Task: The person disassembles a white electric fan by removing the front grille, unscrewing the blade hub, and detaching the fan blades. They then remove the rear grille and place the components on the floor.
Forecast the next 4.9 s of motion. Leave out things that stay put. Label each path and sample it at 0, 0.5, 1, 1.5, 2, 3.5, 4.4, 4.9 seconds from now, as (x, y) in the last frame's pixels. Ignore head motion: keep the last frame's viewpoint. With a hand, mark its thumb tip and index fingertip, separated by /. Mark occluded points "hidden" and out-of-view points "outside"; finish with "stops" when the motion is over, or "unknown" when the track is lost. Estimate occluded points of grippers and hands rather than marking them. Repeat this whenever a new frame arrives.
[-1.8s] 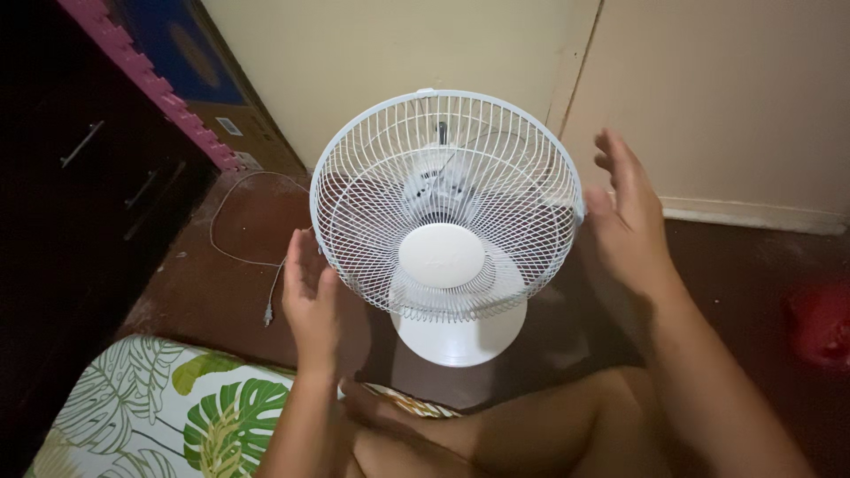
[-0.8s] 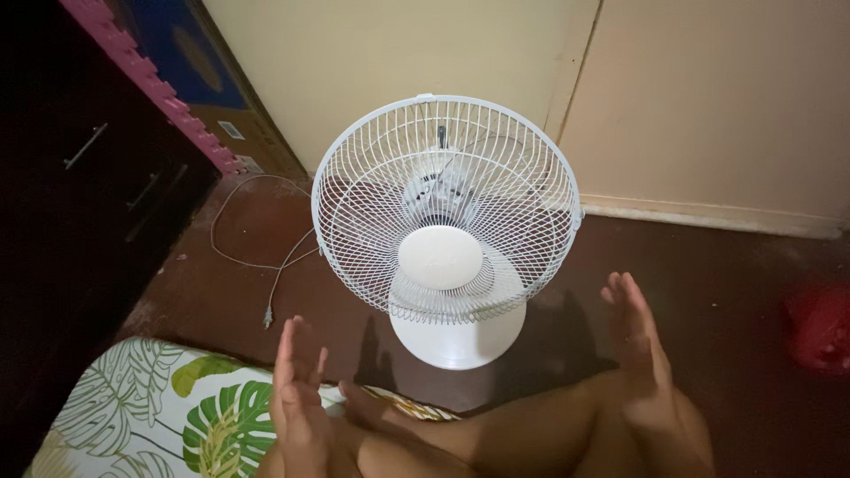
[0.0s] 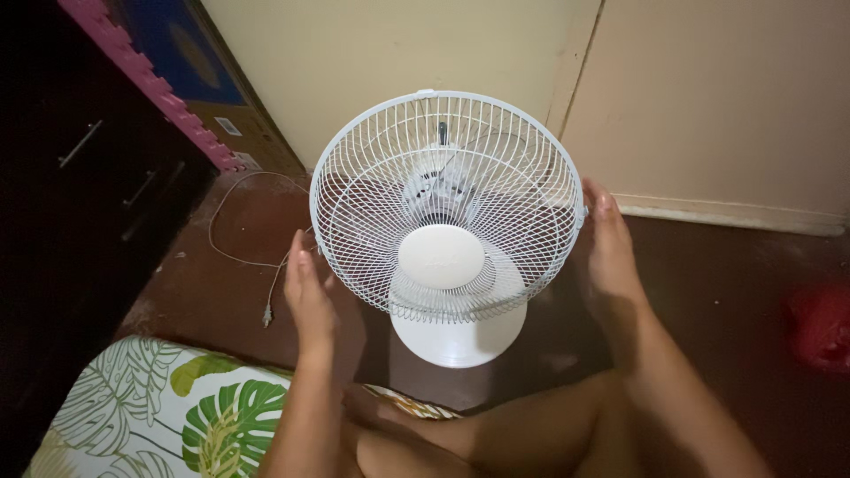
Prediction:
left hand: (298, 249)/(299, 228) (324, 253)/(331, 233) (336, 258)/(334, 240) (338, 260)/(335, 243) (337, 259)/(335, 242) (325, 267)/(319, 240) (453, 342)/(431, 338) (478, 314)/(475, 322)
right hand: (607, 192)/(580, 177) (590, 196)/(562, 188) (589, 191)/(566, 191) (599, 195)/(573, 183) (602, 161)/(590, 154) (476, 175)/(507, 87) stops

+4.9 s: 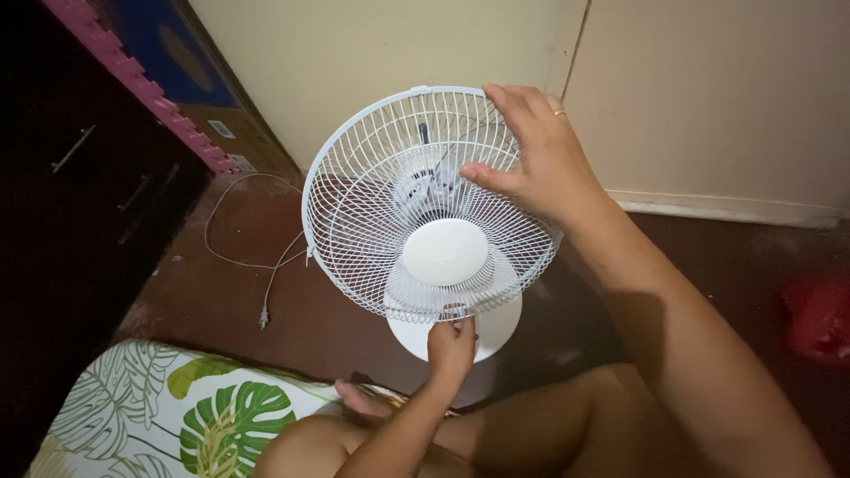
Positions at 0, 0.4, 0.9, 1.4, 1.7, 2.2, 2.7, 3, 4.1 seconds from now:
white front fan grille: (441, 211) (441, 208) (444, 211) (443, 211) (441, 212) (438, 212) (436, 212) (430, 209) (419, 210)
left hand: (472, 312)/(470, 320) (466, 312)/(469, 324) (435, 324)/(422, 309) (334, 288)/(318, 264) (356, 293)/(317, 262) (360, 296)/(322, 259) (362, 303)/(321, 263) (366, 305)/(326, 265) (377, 319)/(346, 272)
right hand: (462, 176)/(489, 87) (465, 175)/(490, 86) (468, 176)/(494, 89) (468, 175)/(502, 91) (528, 179)/(567, 135) (524, 204)/(568, 161) (517, 204)/(567, 159) (509, 208)/(563, 160) (501, 223)/(554, 175)

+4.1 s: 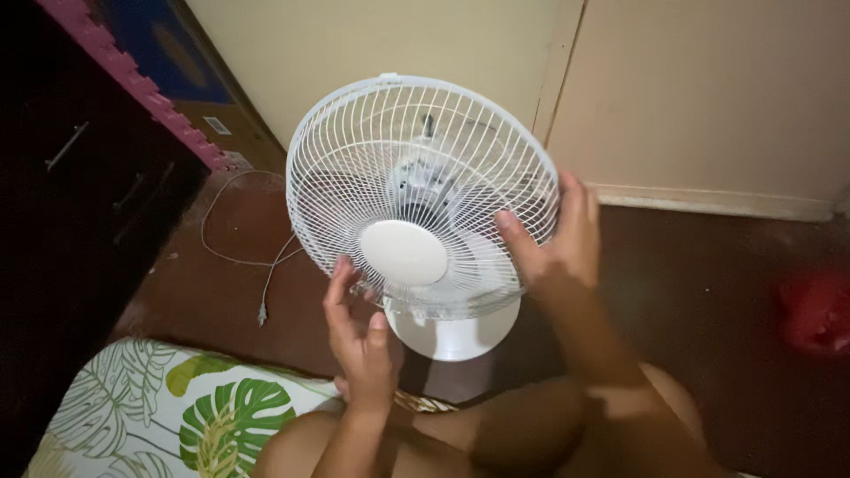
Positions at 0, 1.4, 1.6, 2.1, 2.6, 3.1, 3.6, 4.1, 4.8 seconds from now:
white front fan grille: (418, 206) (491, 360) (514, 354) (560, 328) (581, 286) stops
left hand: (376, 315)/(345, 269) (387, 368)/(412, 338) (412, 360)/(429, 341) (463, 346)/(478, 331) (446, 311)/(444, 306) (348, 282)/(340, 260) (357, 287)/(325, 264) (362, 248)/(342, 224) (368, 238)/(360, 227)
right hand: (501, 219)/(554, 171) (564, 388)/(590, 317) (591, 377)/(628, 292) (653, 324)/(657, 332) (662, 304)/(655, 305) (654, 330)/(652, 326) (643, 337)/(645, 331) (641, 331)/(647, 333) (638, 285)/(656, 283)

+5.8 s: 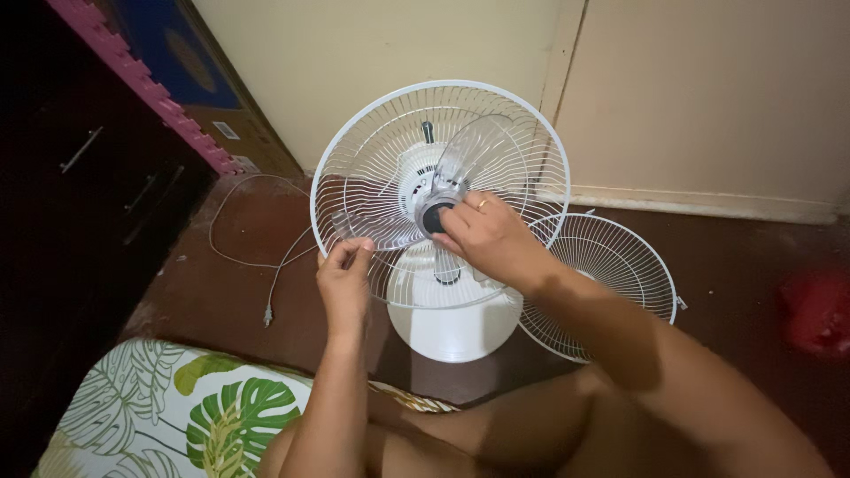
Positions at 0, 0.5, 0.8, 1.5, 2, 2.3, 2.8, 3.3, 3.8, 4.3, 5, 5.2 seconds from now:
right hand: (437, 242)/(449, 226) (428, 242)/(451, 211) (448, 246)/(436, 220) (427, 239)/(459, 218) (445, 242)/(448, 218) (426, 235)/(455, 219) (444, 247)/(429, 222) (424, 231)/(452, 218) (445, 247)/(431, 224) (424, 234)/(451, 222) (443, 243)/(446, 221) (434, 237)/(455, 223)

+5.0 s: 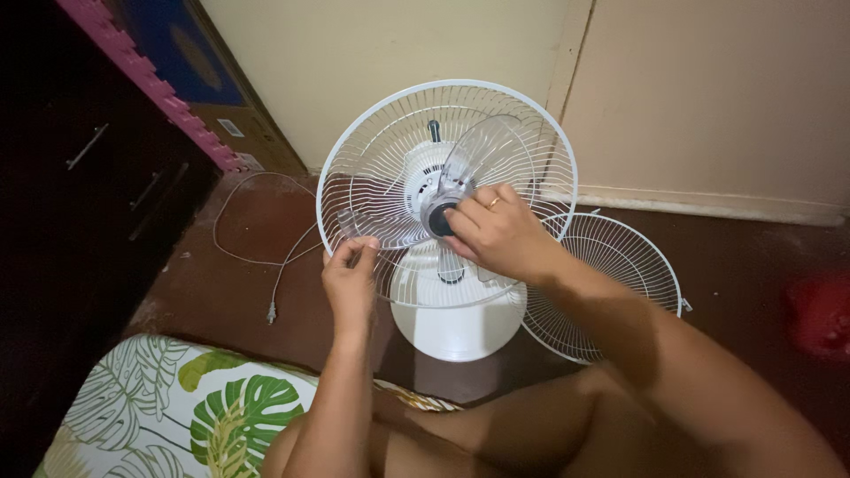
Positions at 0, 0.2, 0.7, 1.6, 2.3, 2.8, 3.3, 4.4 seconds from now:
black blade hub cap: (446, 219) (446, 219) (446, 219) (443, 240) (446, 346) hidden hidden (477, 328)
right hand: (450, 241)/(453, 218) (440, 234)/(461, 221) (438, 246)/(467, 215) (443, 256)/(464, 245) (456, 357)/(452, 347) (469, 330)/(469, 328) (476, 333)/(473, 329) (577, 216)/(582, 205)

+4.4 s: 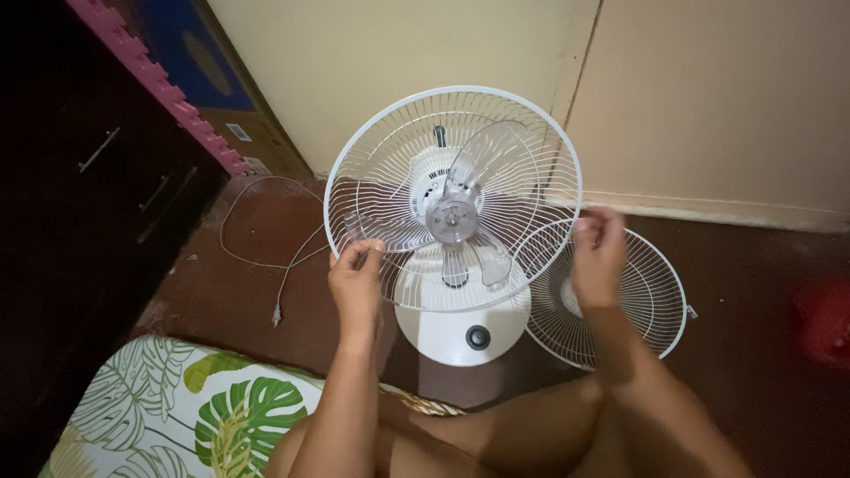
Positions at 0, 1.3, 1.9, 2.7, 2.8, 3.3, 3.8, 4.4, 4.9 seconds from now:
clear plastic fan blades: (452, 220) (453, 218) (455, 215) (458, 225) (457, 224) (462, 227) (340, 228) (262, 302) (359, 307)
left hand: (380, 245)/(380, 247) (450, 240)/(436, 193) (455, 227)/(444, 195) (457, 233)/(451, 199) (457, 233)/(456, 195) (461, 237)/(459, 193) (343, 243)/(328, 191) (254, 308)/(248, 290) (356, 306)/(352, 297)
right hand: (582, 224)/(587, 213) (540, 243)/(536, 244) stops

